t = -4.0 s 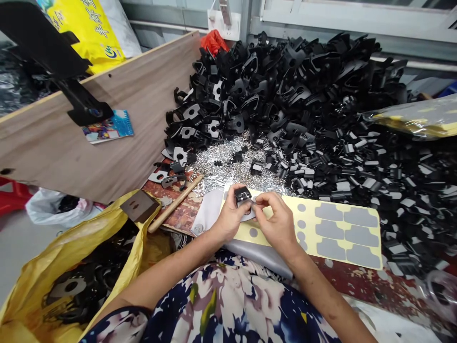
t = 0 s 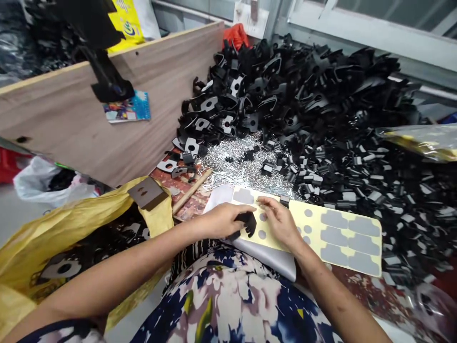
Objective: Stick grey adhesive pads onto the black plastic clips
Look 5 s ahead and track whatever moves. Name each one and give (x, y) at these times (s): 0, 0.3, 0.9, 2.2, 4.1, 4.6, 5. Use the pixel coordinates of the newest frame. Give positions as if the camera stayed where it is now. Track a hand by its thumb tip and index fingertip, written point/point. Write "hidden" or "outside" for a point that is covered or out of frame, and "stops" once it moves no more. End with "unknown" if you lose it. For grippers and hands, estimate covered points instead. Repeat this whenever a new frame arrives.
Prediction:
yellow backing sheet of grey pads: (303, 227) (303, 227) (303, 227) (303, 227) (275, 225) (240, 195) (235, 197)
black plastic clip: (246, 224) (244, 227) (245, 226) (251, 202) hidden hidden hidden
grey adhesive pad: (244, 196) (244, 196) (245, 198) (250, 207) hidden hidden hidden
small black and grey clip piece: (284, 201) (284, 201) (284, 201) (284, 201) (284, 201) (236, 175) (224, 183)
left hand: (243, 224)/(256, 209) (250, 231)/(261, 212) (249, 229)/(260, 213) (245, 187)/(249, 185) unknown
right hand: (265, 206)/(259, 200) (267, 199)/(257, 196) (259, 205)/(251, 198) (263, 200)/(266, 200) (268, 248)/(261, 225) unknown

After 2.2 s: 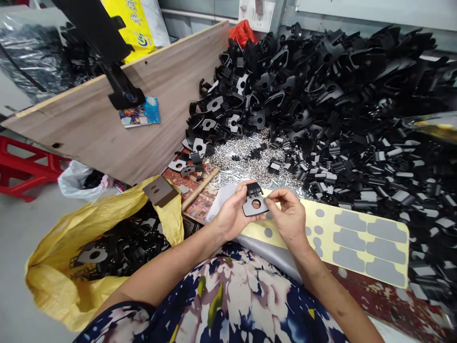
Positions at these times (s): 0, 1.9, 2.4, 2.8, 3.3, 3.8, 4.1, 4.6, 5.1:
yellow backing sheet of grey pads: (323, 233) (283, 225) (245, 193) (241, 195) (260, 195) stops
black plastic clip: hidden hidden hidden hidden (286, 177) (277, 211) (277, 212) (283, 201) (281, 194)
small black and grey clip piece: (291, 200) (291, 200) (239, 173) (229, 182) (232, 183) (228, 187) (223, 167) hidden hidden
right hand: (267, 198)/(270, 198) (274, 248)/(267, 223) unknown

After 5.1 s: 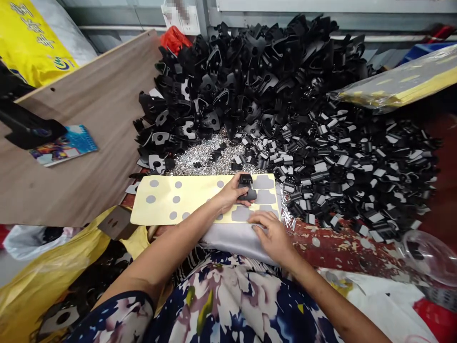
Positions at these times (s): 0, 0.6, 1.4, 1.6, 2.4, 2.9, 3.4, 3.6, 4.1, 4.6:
black plastic clip: (246, 188) (245, 189) (249, 199) (249, 199) (240, 199) (145, 91) (155, 98) stops
black plastic clip: hidden hidden hidden hidden hidden hidden (236, 189) (228, 191) (227, 190) (239, 199)
grey adhesive pad: (241, 214) (241, 214) (247, 206) (246, 207) (246, 208) hidden hidden hidden hidden hidden
grey adhesive pad: (244, 199) (244, 199) (244, 199) (244, 199) (244, 199) (244, 199) (244, 199) (244, 199) (245, 213) (235, 204)
left hand: (253, 190)/(250, 178) (252, 190)/(248, 177) (241, 184)/(249, 183) (241, 185)/(249, 184) (253, 205)/(244, 191) (142, 112)/(146, 105) (238, 190)/(237, 174) (232, 189)/(229, 177) (233, 188)/(228, 176) (232, 182)/(241, 182)
right hand: (253, 228)/(246, 228) (256, 228)/(250, 227) (261, 201)/(262, 198) (260, 201)/(262, 198) (251, 209)/(258, 192) (284, 135)/(273, 128) (246, 191)/(241, 185) (255, 206)/(248, 199) (257, 210)/(258, 206) (252, 198)/(251, 197)

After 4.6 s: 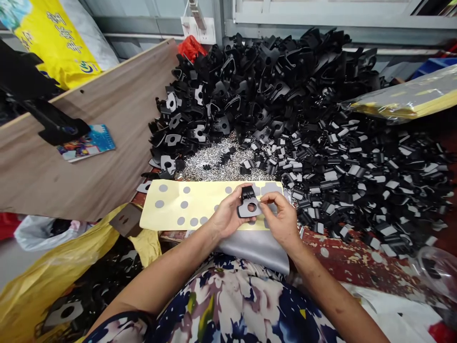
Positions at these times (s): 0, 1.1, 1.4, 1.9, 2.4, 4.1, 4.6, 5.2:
black plastic clip: (248, 203) (242, 201) (240, 200) (237, 199) (233, 200) hidden (192, 121) (192, 121)
black plastic clip: hidden hidden hidden hidden hidden (289, 211) (230, 185) (230, 185)
grey adhesive pad: (251, 188) (251, 188) (251, 188) (251, 188) (251, 188) (251, 188) (251, 188) (253, 208)
left hand: (243, 186)/(251, 186) (252, 201)/(245, 191) (247, 201)/(241, 191) (246, 203)/(236, 188) (247, 205)/(235, 185) (199, 137)/(179, 101) (237, 189)/(232, 173) (236, 186)/(230, 171)
right hand: (262, 203)/(261, 202) (251, 210)/(252, 196) (248, 213)/(250, 195) (246, 212)/(242, 194) (257, 197)/(249, 205) (287, 197)/(280, 192) (261, 200)/(253, 191) (263, 207)/(264, 202)

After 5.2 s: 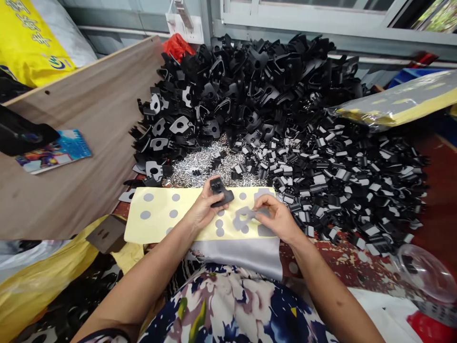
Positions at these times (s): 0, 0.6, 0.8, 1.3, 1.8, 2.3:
black plastic clip: (221, 192) (235, 208) (233, 207) (234, 207) (233, 208) (229, 207)
grey adhesive pad: (244, 217) (237, 213) (235, 214) (236, 212) (235, 213) (235, 217)
left hand: (227, 194)/(220, 177) (226, 193)/(236, 190) (225, 193)/(235, 190) (226, 193)/(234, 190) (226, 194)/(234, 190) (237, 208)/(228, 195)
right hand: (254, 214)/(256, 209) (249, 207)/(249, 205) (248, 207)/(248, 206) (248, 207)/(248, 204) (247, 207)/(247, 206) (242, 212)/(241, 200)

